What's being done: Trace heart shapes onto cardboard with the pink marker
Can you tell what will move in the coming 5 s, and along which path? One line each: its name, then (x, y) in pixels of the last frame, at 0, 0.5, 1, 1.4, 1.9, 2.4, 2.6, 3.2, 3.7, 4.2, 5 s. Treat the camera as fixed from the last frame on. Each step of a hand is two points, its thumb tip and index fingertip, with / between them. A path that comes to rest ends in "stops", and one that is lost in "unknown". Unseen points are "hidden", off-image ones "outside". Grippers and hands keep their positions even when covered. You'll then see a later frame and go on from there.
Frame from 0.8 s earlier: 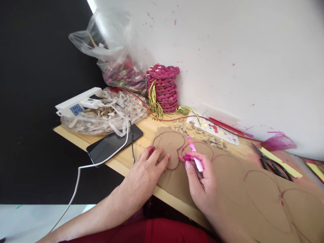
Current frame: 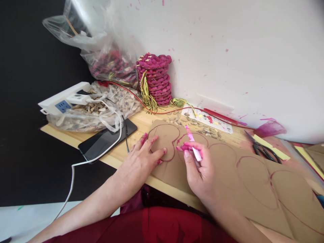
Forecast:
pink marker: (193, 143) (192, 143) (189, 144) (188, 144) (189, 145) (210, 132) (190, 125) (150, 119) (148, 119) (161, 114) (155, 116)
cardboard heart template: (164, 141) (164, 141) (164, 141) (165, 141) (164, 138) (165, 136) (164, 135) (159, 136) (159, 136) (164, 134) (164, 133)
left hand: (157, 157)/(165, 151) (157, 157)/(165, 151) (156, 158)/(166, 151) (154, 159)/(165, 150) (166, 154)/(167, 142) (164, 153)/(169, 140) (165, 151)/(169, 140) stops
right hand: (186, 153)/(185, 145) (187, 152)/(185, 144) (184, 153)/(182, 144) (183, 153)/(181, 145) (186, 151)/(182, 144) (218, 128)/(209, 129) (190, 116)/(190, 121) (144, 114)/(149, 120) (141, 114)/(148, 118) (157, 108)/(162, 112) (150, 110)/(155, 114)

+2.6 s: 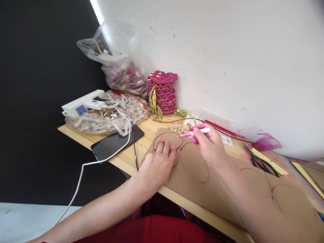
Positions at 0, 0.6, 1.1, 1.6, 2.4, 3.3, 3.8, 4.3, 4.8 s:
pink marker: (193, 134) (157, 126) (156, 126) (167, 123) (162, 124) (173, 122) (182, 123) (168, 124) (161, 128)
right hand: (193, 126)/(194, 131) (153, 122)/(157, 127) (150, 121)/(155, 126) (164, 117)/(167, 121) (158, 119)/(162, 122) (170, 116)/(173, 121) (180, 117)/(183, 122) (166, 117)/(169, 122) (158, 122)/(161, 126)

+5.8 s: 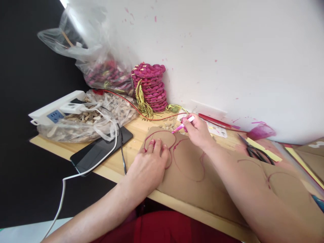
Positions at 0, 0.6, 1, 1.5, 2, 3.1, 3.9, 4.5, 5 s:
pink marker: (183, 125) (180, 125) (186, 127) (187, 132) (188, 134) (182, 148) (186, 144) (184, 148) (189, 134)
right hand: (183, 118)/(185, 124) (179, 119)/(181, 124) (185, 121)/(187, 126) (186, 127)/(188, 131) (185, 131)/(188, 134) (180, 147)/(181, 148) (185, 141)/(185, 144) (183, 146)/(182, 147) (189, 129)/(191, 133)

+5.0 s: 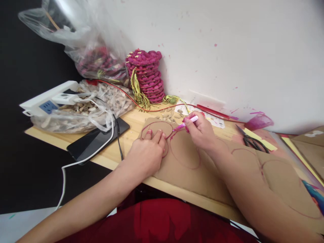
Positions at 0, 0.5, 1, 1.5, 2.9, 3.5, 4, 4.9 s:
pink marker: (186, 124) (183, 123) (178, 137) (180, 145) (180, 159) (181, 147) (180, 162) (180, 144)
right hand: (185, 119)/(187, 123) (181, 120)/(184, 123) (176, 135)/(177, 139) (178, 144)/(179, 146) (179, 158)/(180, 160) (179, 146)/(178, 146) (178, 162)/(178, 163) (179, 143)/(179, 145)

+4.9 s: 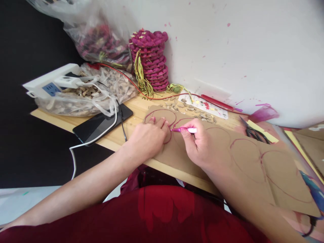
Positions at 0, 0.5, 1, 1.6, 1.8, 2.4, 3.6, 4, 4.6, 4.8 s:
pink marker: (184, 130) (179, 148) (187, 144) (184, 144) (188, 142) (178, 145) (180, 145) (177, 149) (159, 147) (160, 147)
left hand: (162, 133)/(167, 123) (162, 131)/(167, 123) (161, 130)/(166, 124) (162, 130)/(167, 123) (161, 131)/(165, 126) (162, 130)/(165, 127) (161, 130)/(164, 126) (157, 130)/(160, 132) stops
right hand: (183, 129)/(183, 131) (178, 149)/(178, 150) (185, 145)/(184, 145) (184, 144)/(184, 145) (186, 144)/(185, 144) (176, 146)/(177, 147) (177, 146)/(178, 147) (175, 155)/(173, 152) (157, 148)/(151, 150) (158, 150)/(155, 151)

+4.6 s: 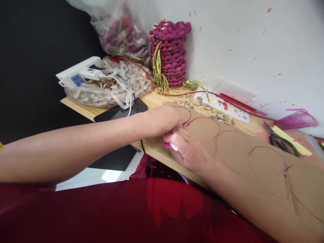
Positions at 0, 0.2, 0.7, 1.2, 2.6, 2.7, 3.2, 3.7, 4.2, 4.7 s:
pink marker: (172, 144) (173, 144) (184, 148) (186, 149) (153, 116) (152, 116) (152, 103) (152, 114) (158, 96) (152, 110)
cardboard heart template: (180, 115) (181, 117) (179, 118) (178, 117) hidden hidden (166, 123) (166, 121) (167, 120) (165, 127)
left hand: (172, 128)/(170, 130) (171, 127)/(172, 129) (172, 124)/(172, 128) (168, 125)/(175, 127) (195, 139)/(184, 133) (198, 141)/(183, 134) (199, 143)/(183, 120) (198, 143)/(182, 128) (199, 146)/(183, 122) (198, 144)/(180, 124)
right hand: (169, 145)/(163, 146) (170, 147)/(168, 148) (183, 154)/(181, 152) (184, 154)/(183, 153) (146, 114)/(154, 117) (145, 114)/(152, 116) (143, 101)/(149, 104) (144, 113)/(152, 115) (151, 92)/(157, 96) (144, 107)/(151, 110)

